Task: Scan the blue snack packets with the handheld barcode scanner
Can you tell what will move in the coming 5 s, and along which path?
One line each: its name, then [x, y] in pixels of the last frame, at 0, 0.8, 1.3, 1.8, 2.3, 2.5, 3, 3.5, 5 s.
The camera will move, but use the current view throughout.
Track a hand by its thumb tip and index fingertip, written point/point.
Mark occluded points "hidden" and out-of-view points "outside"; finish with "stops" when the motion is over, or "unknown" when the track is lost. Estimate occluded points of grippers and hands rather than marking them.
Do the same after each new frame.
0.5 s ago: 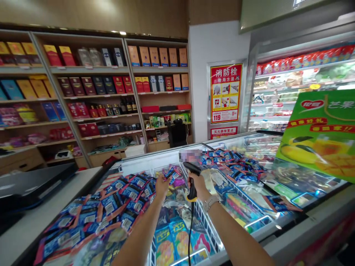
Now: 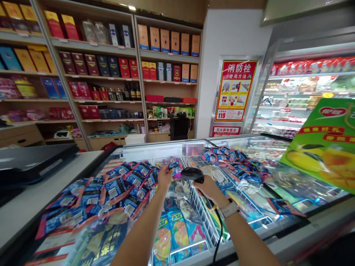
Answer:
black and yellow barcode scanner: [195, 179] [190, 175] [166, 173] [219, 166] [227, 164] [227, 163] [207, 170] [204, 176] [188, 168]
blue snack packet: [174, 166] [169, 164] [153, 170] hidden hidden hidden hidden hidden hidden
blue snack packet: hidden hidden hidden hidden [208, 154] [208, 154] [192, 166] hidden [168, 161]
left hand: [173, 169]/[173, 167] [168, 165]/[164, 160] [152, 166]/[155, 165] [191, 163]/[193, 160] [207, 154]/[203, 153] [207, 155]/[205, 154] [193, 168]/[189, 161] unknown
right hand: [193, 184]/[199, 189] [186, 170]/[186, 171] [166, 166]/[165, 171] [216, 162]/[216, 161] [226, 160]/[226, 160] [225, 159]/[225, 159] [204, 165]/[202, 164] [198, 173]/[198, 174] [186, 164]/[186, 165]

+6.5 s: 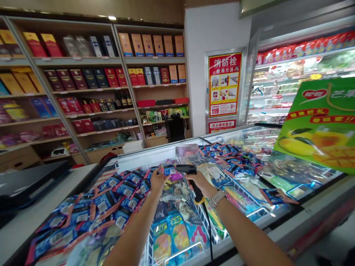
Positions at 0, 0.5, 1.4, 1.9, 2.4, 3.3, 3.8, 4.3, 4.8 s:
black and yellow barcode scanner: [191, 178] [188, 181] [146, 199] [180, 182] [250, 169] [208, 166] [194, 179] stops
blue snack packet: [168, 171] [169, 173] [130, 187] hidden hidden hidden hidden hidden hidden
blue snack packet: hidden hidden hidden hidden [225, 168] [192, 160] [174, 167] [174, 170] [174, 171]
left hand: [165, 172]/[162, 167] [165, 175]/[163, 169] [134, 195]/[139, 183] [164, 182]/[165, 172] [227, 170]/[224, 164] [195, 164]/[191, 162] [175, 170]/[175, 169] [175, 172]/[174, 177] [176, 172]/[175, 175]
right hand: [186, 178]/[187, 179] [185, 185]/[189, 191] [143, 192]/[145, 194] [176, 177]/[178, 178] [246, 164]/[246, 166] [204, 162]/[203, 162] [189, 176]/[190, 177] [187, 181]/[187, 182] [187, 181]/[188, 182]

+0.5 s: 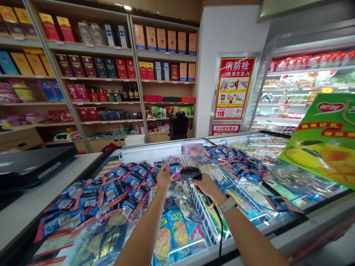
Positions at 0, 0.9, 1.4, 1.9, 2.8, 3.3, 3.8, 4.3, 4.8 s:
black and yellow barcode scanner: [195, 178] [152, 190] [187, 178] [256, 173] [214, 166] [201, 176] [198, 178] stops
blue snack packet: [174, 168] [136, 177] hidden hidden hidden hidden hidden hidden hidden
blue snack packet: hidden hidden hidden [231, 169] [199, 159] [180, 163] stops
left hand: [170, 169]/[168, 164] [141, 185]/[145, 175] [170, 176]/[172, 166] [232, 171]/[229, 166] [201, 162]/[196, 160] [181, 166]/[180, 165] [181, 168]/[179, 173] [181, 168]/[180, 171] [180, 166]/[175, 159]
right hand: [191, 181]/[196, 188] [149, 184]/[151, 186] [184, 173]/[185, 173] [253, 168]/[253, 169] [211, 161]/[211, 161] [196, 173]/[196, 174] [194, 178]/[194, 179] [194, 177]/[195, 179] [194, 172]/[192, 173]

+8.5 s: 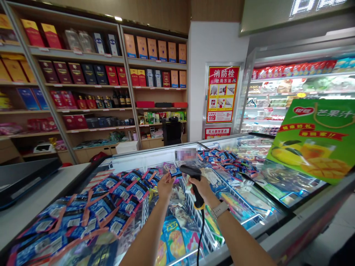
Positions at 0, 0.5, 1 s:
black and yellow barcode scanner: [194, 182] [192, 184] [174, 180]
blue snack packet: [175, 174] [173, 172] [158, 171]
left hand: [175, 177]/[173, 173] [175, 178]/[173, 173] [155, 171]/[156, 166]
right hand: [189, 179]/[190, 182] [187, 183]/[189, 188] [172, 174]/[171, 176]

